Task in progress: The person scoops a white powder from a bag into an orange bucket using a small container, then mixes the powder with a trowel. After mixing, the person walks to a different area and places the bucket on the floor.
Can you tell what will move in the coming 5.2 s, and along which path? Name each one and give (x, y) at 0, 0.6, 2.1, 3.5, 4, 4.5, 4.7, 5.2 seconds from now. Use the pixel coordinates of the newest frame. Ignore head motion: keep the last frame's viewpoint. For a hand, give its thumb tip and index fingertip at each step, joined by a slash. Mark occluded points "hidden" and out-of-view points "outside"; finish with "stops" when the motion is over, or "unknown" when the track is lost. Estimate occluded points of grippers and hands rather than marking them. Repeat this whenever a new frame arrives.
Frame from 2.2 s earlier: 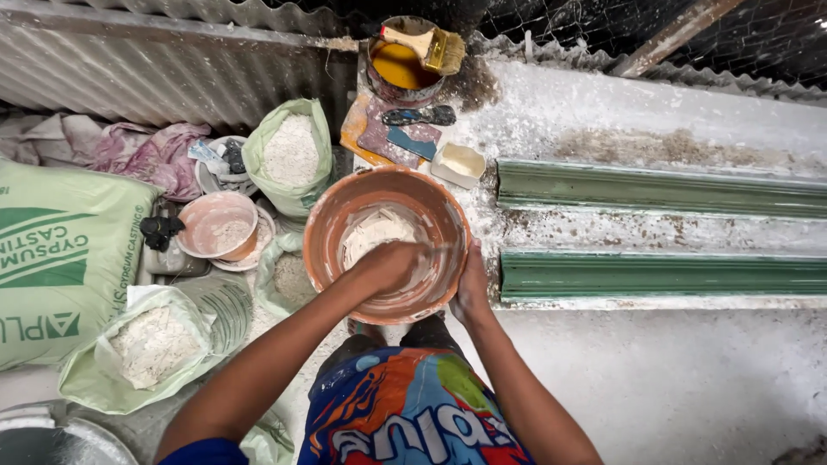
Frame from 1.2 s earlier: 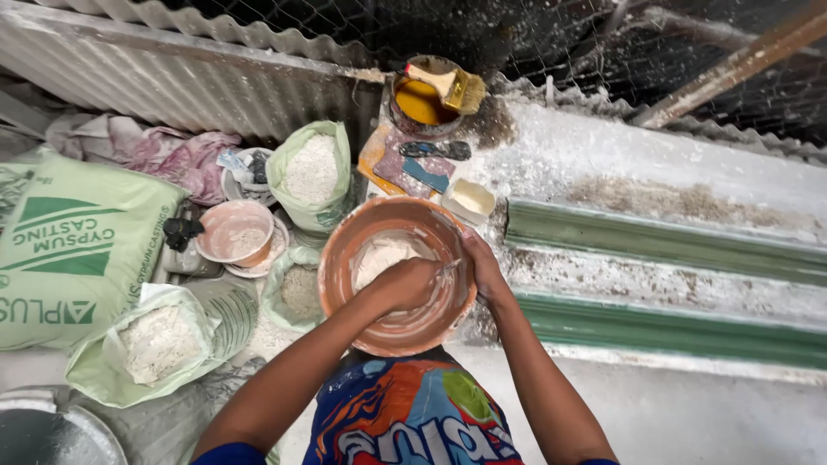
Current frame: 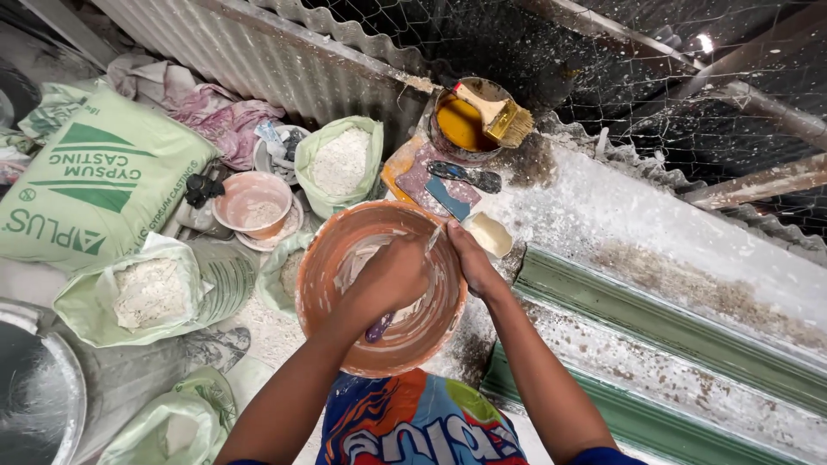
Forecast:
orange plastic bucket: (381, 288) (381, 280) (392, 290) (396, 295) (394, 294) (390, 295) (394, 295) (394, 254)
small trowel with purple handle: (406, 282) (412, 283) (397, 281) (419, 290) (398, 275) (401, 301) (395, 305) (394, 310)
left hand: (423, 263)/(423, 258) (418, 286)/(423, 278) (413, 271)/(415, 268) (418, 295)/(422, 299) (413, 262)/(406, 269) (425, 286)/(419, 287) (422, 292)/(420, 296) (418, 285)/(420, 282)
right hand: (454, 223)/(443, 221) (446, 209)/(430, 216) (448, 217)/(440, 224) (465, 237)/(459, 230) (457, 231)/(451, 225) (449, 242)/(446, 226) (458, 246)/(456, 230) (469, 243)/(473, 224)

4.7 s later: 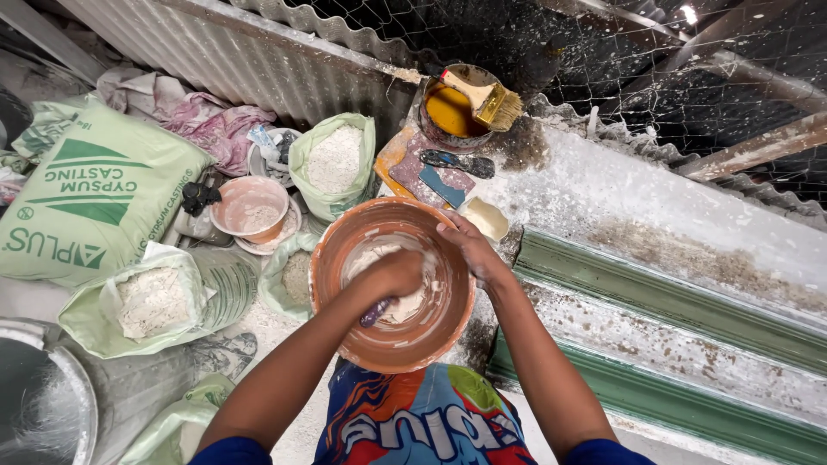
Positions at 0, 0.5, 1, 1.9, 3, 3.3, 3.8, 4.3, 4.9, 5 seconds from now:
orange plastic bucket: (393, 284) (390, 241) (415, 274) (419, 290) (388, 265) (383, 261) (374, 259) (372, 252) (378, 259) (381, 253)
small trowel with purple handle: (394, 292) (392, 295) (419, 316) (424, 308) (428, 325) (426, 328) (363, 279) (377, 299) (381, 295) (401, 282)
left hand: (420, 276)/(418, 281) (414, 268)/(417, 266) (430, 314)/(425, 318) (437, 305)/(436, 309) (448, 308)/(439, 307) (438, 295)/(432, 302) (377, 263)/(370, 280) (395, 270)/(392, 276) (401, 255)/(393, 265) (427, 263)/(412, 261)
right hand: (453, 231)/(450, 215) (463, 224)/(466, 206) (442, 215)/(437, 197) (440, 222)/(429, 212) (407, 225)/(392, 208) (405, 215)/(388, 202) (387, 208)/(375, 198) stops

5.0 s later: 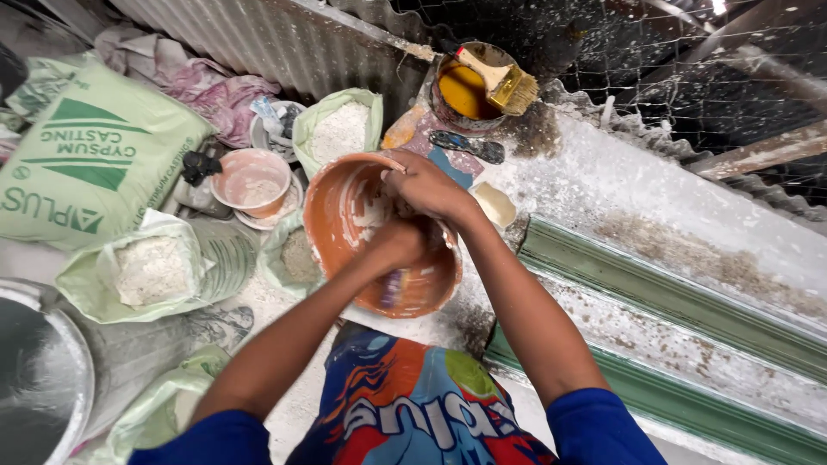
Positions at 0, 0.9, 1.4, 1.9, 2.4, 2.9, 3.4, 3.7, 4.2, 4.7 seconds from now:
orange plastic bucket: (382, 235) (382, 249) (375, 257) (372, 249) (372, 244) (379, 248) (378, 243) (377, 241) (370, 241) (373, 234)
small trowel with purple handle: (399, 266) (383, 278) (390, 262) hidden hidden hidden hidden hidden hidden hidden
left hand: (427, 249)/(412, 246) (412, 259)/(400, 262) (412, 253)/(407, 241) (407, 239)/(403, 235) (423, 244)/(421, 242) (423, 219)/(421, 219) (400, 236)/(395, 242) (394, 226)/(391, 228) (374, 232)/(372, 232) (370, 192)/(368, 199)
right hand: (393, 185)/(374, 175) (399, 199)/(381, 182) (376, 207)/(356, 194) (374, 194)/(364, 183) (379, 186)/(370, 174) (380, 191)/(372, 178) (395, 196)/(390, 180) (386, 185)/(380, 170) (375, 175)/(381, 166) (385, 173)/(385, 163)

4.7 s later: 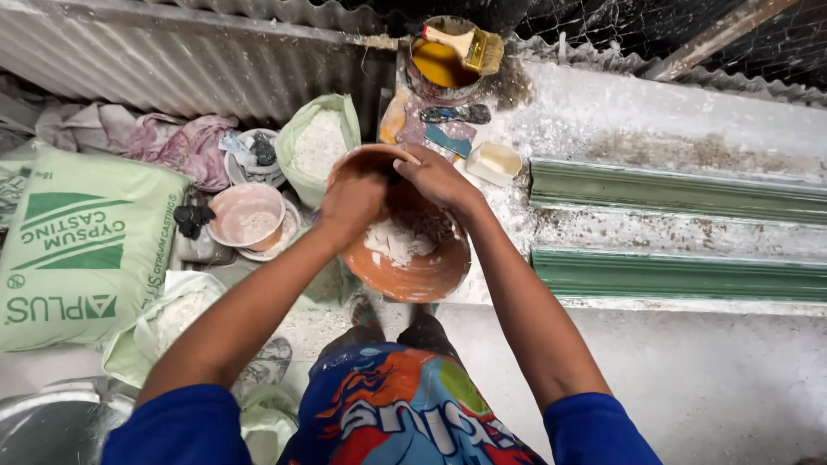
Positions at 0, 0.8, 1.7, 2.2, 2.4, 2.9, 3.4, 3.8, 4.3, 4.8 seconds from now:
orange plastic bucket: (399, 226) (399, 224) (387, 220) (388, 223) (386, 223) (391, 222) (402, 225) (415, 229) (411, 248) (449, 236)
small trowel with purple handle: hidden (355, 183) (346, 194) (316, 199) (348, 223) (394, 280) (397, 294) (421, 280) (412, 256) (448, 271)
left hand: (376, 192)/(374, 199) (361, 180)/(374, 171) (340, 196)/(337, 198) (337, 189)/(341, 186) (347, 219)/(345, 220) (408, 278)/(405, 280) (413, 269)/(407, 278) (441, 260)/(423, 270) (445, 224)/(436, 230) (470, 256)/(459, 262)
right hand: (394, 168)/(389, 160) (390, 159)/(389, 157) (377, 149)/(372, 149) (372, 152)/(371, 151) (378, 153)/(374, 157) (389, 152)/(387, 158) (405, 159)/(399, 162) (436, 167)/(427, 172) (407, 196)/(394, 195) (491, 188)/(487, 166)

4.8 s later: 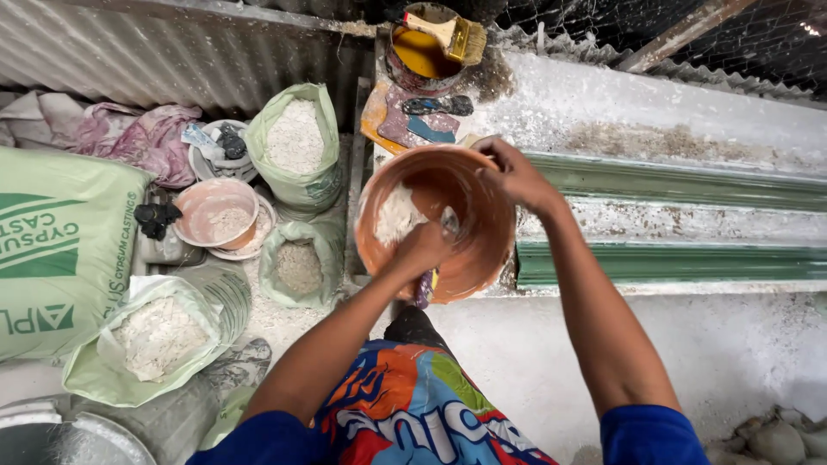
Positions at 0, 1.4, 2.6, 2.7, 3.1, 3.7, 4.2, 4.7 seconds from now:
orange plastic bucket: (435, 223) (447, 251) (432, 206) (438, 220) (447, 255) (431, 249) (420, 246) (425, 245)
small trowel with purple handle: (433, 258) (448, 283) (424, 269) (421, 277) (429, 288) (458, 275) (458, 304) (439, 312)
left hand: (454, 242)/(443, 249) (463, 276)/(451, 278) (447, 244)/(439, 243) (445, 254)/(436, 258) (452, 273)/(442, 281) (453, 255)/(456, 267) (469, 274)/(456, 296) (454, 295)/(447, 302)
right hand: (477, 173)/(472, 151) (479, 208)/(461, 200) (486, 223)/(515, 195) (506, 216)/(538, 192) (469, 211)/(454, 198) (460, 215)/(449, 203) (438, 205)/(428, 190) (450, 193)/(431, 184)

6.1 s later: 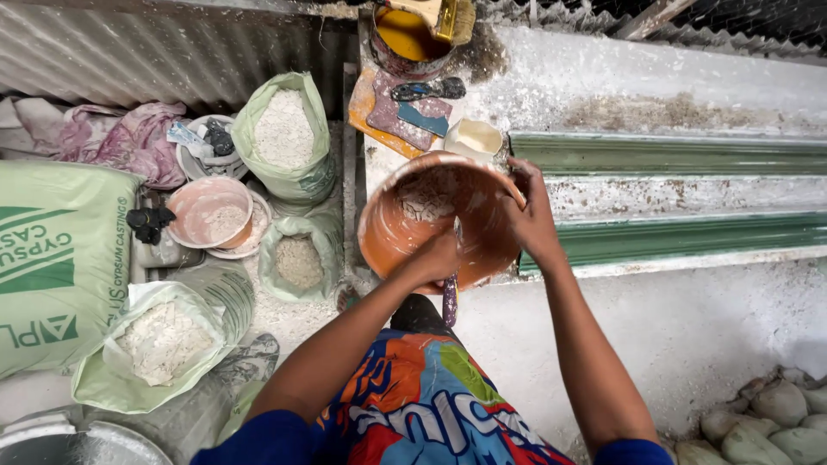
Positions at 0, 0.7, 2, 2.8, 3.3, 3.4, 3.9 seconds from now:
orange plastic bucket: (441, 223) (429, 221) (411, 218) (398, 210) (393, 206) (392, 202) (384, 200)
small trowel with purple handle: (452, 271) (460, 244) (398, 210) (381, 202) (375, 209) (375, 197) hidden
left hand: (457, 254)/(453, 254) (460, 209)/(455, 218) (427, 228)/(418, 231) (398, 226)/(391, 228) (395, 230)/(387, 242) (390, 217)/(385, 225) (381, 181)/(370, 188)
right hand: (499, 197)/(510, 156) (470, 172)/(454, 167) (417, 155)/(407, 153) (391, 143)/(386, 141) (383, 135)/(379, 134) (384, 131)/(381, 134) (374, 121)/(374, 129)

